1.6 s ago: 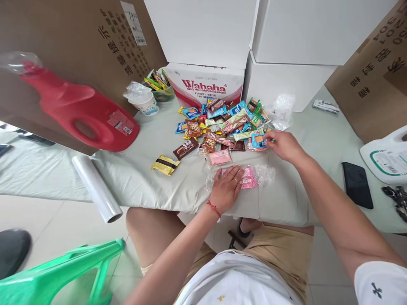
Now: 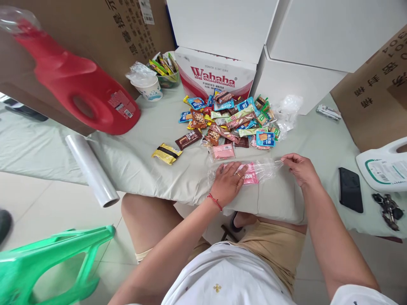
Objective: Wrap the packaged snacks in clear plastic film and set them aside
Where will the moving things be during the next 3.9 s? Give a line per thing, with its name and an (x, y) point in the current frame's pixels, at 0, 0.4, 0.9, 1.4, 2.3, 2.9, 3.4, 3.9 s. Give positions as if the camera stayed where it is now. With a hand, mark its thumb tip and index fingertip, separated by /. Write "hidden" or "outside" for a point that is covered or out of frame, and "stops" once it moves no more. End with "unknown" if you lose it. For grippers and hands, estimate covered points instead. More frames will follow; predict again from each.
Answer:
bright pink snack packet: (247, 174) (248, 174) (247, 173) (247, 174) (241, 171) (233, 173) (233, 173) (238, 172)
clear plastic film sheet: (257, 172) (258, 173) (255, 172) (258, 171) (241, 171) (231, 174) (226, 175) (237, 173)
left hand: (243, 177)/(248, 167) (243, 178)/(248, 167) (243, 177)/(248, 167) (243, 178)/(248, 167) (243, 178)/(246, 170) (221, 173)/(224, 160) (218, 178)/(212, 180) (234, 171)/(233, 161)
right hand: (280, 159)/(283, 159) (276, 178)/(277, 177) (266, 168)/(269, 170) (285, 150)/(278, 149) (248, 165)/(247, 167) (229, 180)/(232, 166) (230, 182)/(230, 167) (234, 185)/(234, 166)

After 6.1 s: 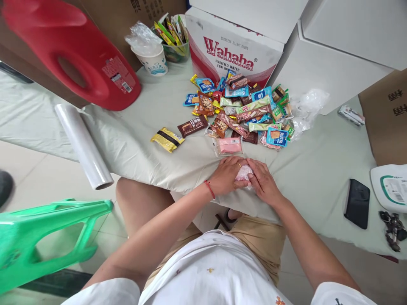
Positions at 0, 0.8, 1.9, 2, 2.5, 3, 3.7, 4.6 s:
bright pink snack packet: (244, 174) (248, 179) (253, 180) (252, 181) (252, 179) (268, 183) (262, 199) (345, 149)
clear plastic film sheet: (244, 174) (248, 179) (253, 180) (252, 181) (252, 179) (268, 183) (262, 199) (345, 149)
left hand: (250, 183)/(249, 163) (248, 174)/(249, 166) (254, 190)/(254, 170) (254, 190)/(255, 171) (245, 189)/(254, 166) (241, 188)/(240, 166) (267, 198)/(260, 187) (222, 190)/(221, 192)
right hand: (250, 176)/(246, 159) (253, 187)/(245, 178) (255, 184)/(254, 167) (252, 186)/(252, 166) (251, 190)/(246, 176) (274, 187)/(262, 171) (263, 197)/(259, 187) (356, 148)/(344, 153)

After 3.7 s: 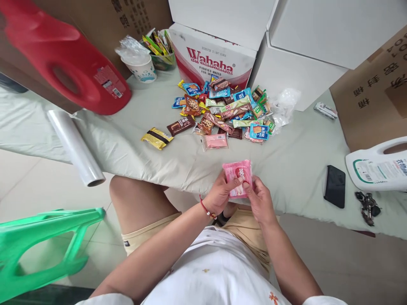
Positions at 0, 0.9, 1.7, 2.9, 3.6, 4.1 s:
bright pink snack packet: (238, 178) (316, 138) (321, 112) stops
clear plastic film sheet: (238, 178) (316, 138) (321, 112) stops
white paper cup with blue print: (143, 69) (143, 69) (143, 69) (216, 150) (225, 160) (232, 162)
wad of folded plastic film: (134, 51) (134, 51) (134, 51) (217, 140) (228, 150) (246, 160)
left hand: (245, 179)/(241, 173) (206, 177)/(207, 181) (161, 115)/(160, 113) (209, 162)/(218, 167) (222, 175)/(228, 181) (223, 173)/(232, 173)
right hand: (245, 182)/(243, 175) (326, 136)/(317, 141) (254, 159)/(251, 158) (254, 153)/(247, 146) (227, 167)/(227, 169) (247, 158)/(246, 149)

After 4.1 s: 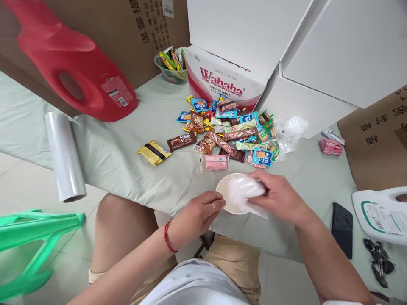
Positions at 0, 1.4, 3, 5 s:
white paper cup with blue print: (231, 195) (330, 172) hidden hidden
wad of folded plastic film: (247, 193) (289, 134) stops
clear plastic bowl: (173, 70) (173, 70) (169, 73) (337, 182)
bunch of yellow and green snack packets: (172, 59) (172, 59) (170, 64) (241, 117)
left hand: (219, 208)/(230, 207) (237, 217)/(246, 219) (175, 86)/(173, 81) (242, 197)/(246, 194)
right hand: (249, 193)/(248, 182) (334, 176)/(341, 174) (258, 196)/(257, 190) (340, 216)/(338, 207)

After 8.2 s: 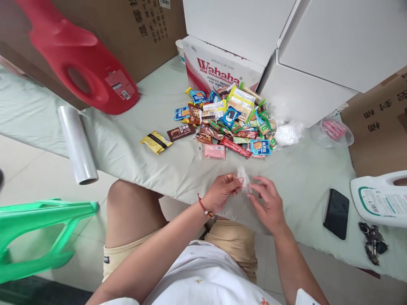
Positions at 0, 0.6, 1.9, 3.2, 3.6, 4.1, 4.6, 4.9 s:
clear plastic film sheet: (243, 180) (243, 183) (238, 185) (242, 188) (244, 186) (247, 189) (253, 189) (240, 188)
left hand: (246, 179)/(238, 187) (247, 191)/(241, 187) (233, 194)/(230, 202) (229, 176)/(226, 185) (228, 186)/(225, 191) (226, 187)/(220, 189) (233, 194)/(230, 195) (206, 174)/(205, 174)
right hand: (251, 196)/(251, 188) (247, 191)/(247, 191) (236, 196)/(237, 190) (252, 190)/(254, 177) (252, 180)/(251, 182) (261, 182)/(260, 185) (267, 181)/(266, 183) (272, 183)/(270, 187)

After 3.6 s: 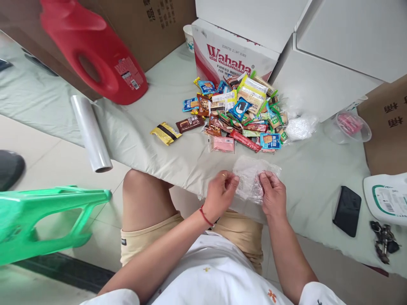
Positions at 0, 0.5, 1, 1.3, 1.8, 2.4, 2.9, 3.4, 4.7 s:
clear plastic film sheet: (254, 179) (257, 182) (263, 182) (250, 180) (235, 181) (236, 190) (249, 181) (251, 193) (246, 177)
left hand: (238, 178)/(235, 183) (236, 179)/(229, 181) (243, 186)/(239, 187) (217, 165)/(215, 165) (218, 157)/(213, 164) (209, 160)/(204, 157) (234, 197)/(237, 196) (245, 179)/(242, 181) (233, 165)/(233, 170)
right hand: (262, 173)/(261, 175) (272, 175)/(270, 178) (279, 174)/(276, 177) (283, 177)/(280, 181) (251, 201)/(254, 186) (270, 174)/(270, 176) (258, 169)/(260, 173) (263, 177)/(264, 178) (263, 185)/(257, 178)

